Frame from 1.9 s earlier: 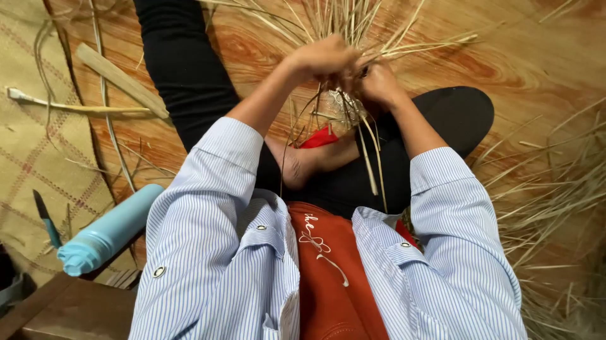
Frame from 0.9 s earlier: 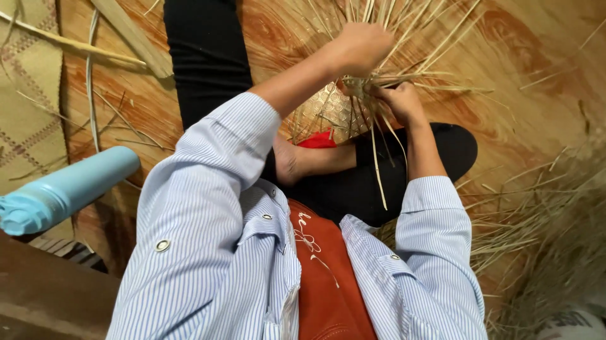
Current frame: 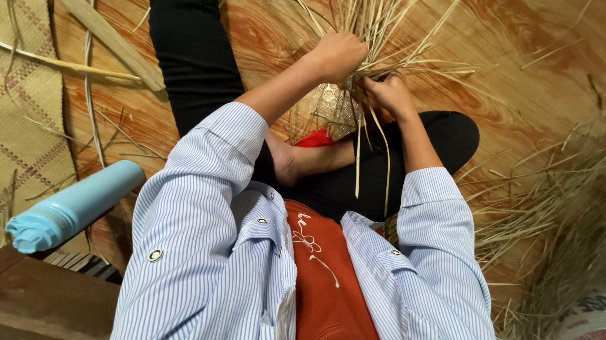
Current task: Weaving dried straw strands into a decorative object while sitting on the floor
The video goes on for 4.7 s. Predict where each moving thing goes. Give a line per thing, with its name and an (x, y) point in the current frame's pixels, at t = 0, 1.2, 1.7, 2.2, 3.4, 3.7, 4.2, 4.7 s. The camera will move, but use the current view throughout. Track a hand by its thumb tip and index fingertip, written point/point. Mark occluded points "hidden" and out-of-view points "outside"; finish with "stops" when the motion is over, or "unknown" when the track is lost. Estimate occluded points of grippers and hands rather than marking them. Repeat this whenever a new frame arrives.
left hand: (353, 69)/(346, 63) (348, 77)/(340, 73) (342, 80)/(339, 77) (348, 74)/(343, 80) (340, 75)/(342, 77) (344, 78)/(348, 78) (339, 77)/(341, 76) (342, 73)/(340, 72)
right hand: (362, 79)/(365, 91) (363, 78)/(365, 75) (366, 81)/(369, 80) (364, 74)/(366, 67) (375, 79)/(379, 65) (372, 73)/(375, 71) (350, 90)/(345, 94) (347, 90)/(341, 93)

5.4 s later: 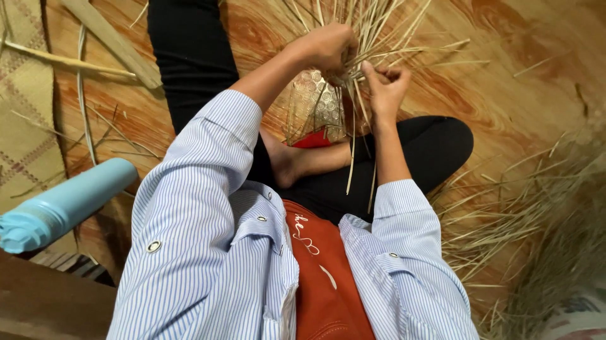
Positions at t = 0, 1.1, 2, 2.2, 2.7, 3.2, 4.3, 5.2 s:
woven straw piece with long loose strands: (350, 70) (350, 69) (350, 29) (342, 7) (353, 2) (358, 28) (350, 53) (351, 49)
left hand: (343, 71)/(343, 68) (366, 67)/(354, 50) (350, 15)/(341, 21) outside outside (356, 16)/(349, 16) (359, 47)/(368, 22) (336, 43)/(342, 37)
right hand: (367, 65)/(385, 71) (368, 63)/(366, 66) outside (419, 56)/(418, 58) (345, 34)/outside (344, 50)/(381, 18) (374, 60)/(365, 52) (362, 66)/(372, 61)

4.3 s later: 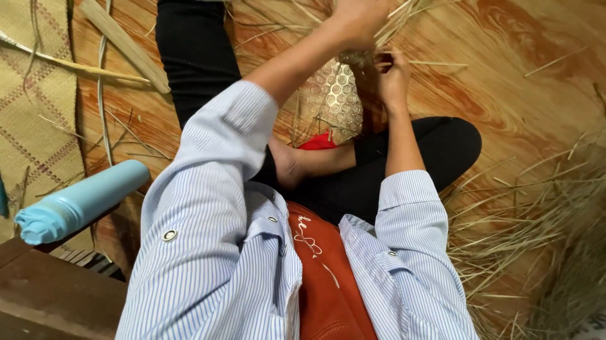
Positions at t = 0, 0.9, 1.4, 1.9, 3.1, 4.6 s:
woven straw piece with long loose strands: (360, 55) (360, 51) (380, 44) (385, 49) (400, 40) (339, 113)
left hand: (368, 49)/(377, 24) (346, 45)/(352, 40) (388, 29)/(377, 32) (328, 81)/(324, 77) (395, 40)/(390, 43) (336, 112)/(347, 103)
right hand: (384, 61)/(374, 53) (371, 67)/(381, 62) (385, 57)/(388, 39) (380, 53)/(389, 53) (410, 30)/(405, 32) (345, 122)/(339, 121)

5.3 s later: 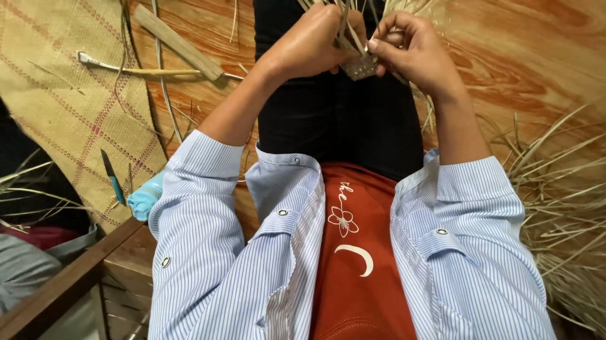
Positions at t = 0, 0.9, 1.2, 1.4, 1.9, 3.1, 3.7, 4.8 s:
left hand: (354, 61)/(357, 49) (346, 47)/(351, 36) (347, 53)/(359, 40) (340, 51)/(354, 42) (354, 55)/(365, 51) (350, 57)/(357, 52) (349, 57)/(365, 51) (348, 56)/(346, 55)
right hand: (371, 47)/(376, 41) (375, 47)/(393, 25) (374, 40)/(394, 24) (381, 39)/(407, 29) (376, 51)/(388, 25) (381, 50)/(407, 34) (368, 60)/(375, 61) (369, 59)/(372, 43)

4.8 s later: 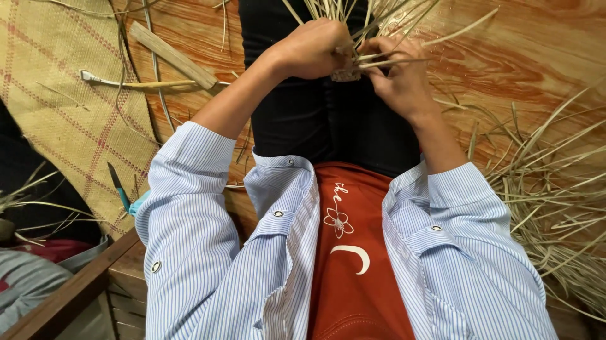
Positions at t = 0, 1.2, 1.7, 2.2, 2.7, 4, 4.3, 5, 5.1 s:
woven straw piece with long loose strands: (348, 66) (345, 67) (345, 68) (341, 67) (346, 71) (332, 62) (328, 49) (339, 53) (340, 53)
left hand: (339, 64)/(337, 63) (334, 61)/(344, 59) (333, 61)/(342, 59) (334, 57)/(339, 50) (349, 67)/(333, 55) (320, 71)/(322, 62) (320, 50)/(318, 43) (338, 59)/(335, 51) (340, 61)/(335, 54)
right hand: (360, 66)/(362, 50) (356, 60)/(357, 55) (357, 70)/(356, 65) (352, 72)/(351, 63) (347, 71)/(360, 63) (343, 73)/(342, 60) unknown

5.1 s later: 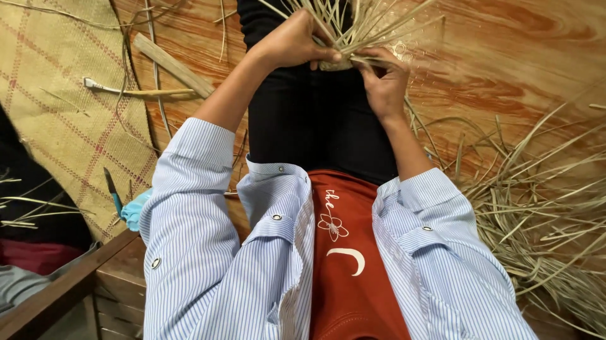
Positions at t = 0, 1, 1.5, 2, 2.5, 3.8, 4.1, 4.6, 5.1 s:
woven straw piece with long loose strands: (339, 55) (351, 57) (349, 57) (352, 56) (351, 57) (353, 60) stops
left hand: (339, 62)/(334, 55) (347, 53)/(343, 45) (345, 61)/(343, 52) (348, 60)/(331, 49) (347, 63)/(333, 53) (348, 66)/(348, 56) (346, 72)/(346, 65) (355, 66)/(352, 58) (353, 70)/(353, 62)
right hand: (355, 63)/(355, 50) (352, 70)/(365, 61) (366, 74)/(366, 73) (365, 55)/(366, 58) (363, 63)/(365, 61) (367, 64)/(370, 63) (367, 64)/(370, 60) (363, 64)/(364, 65) (367, 63)/(367, 56)

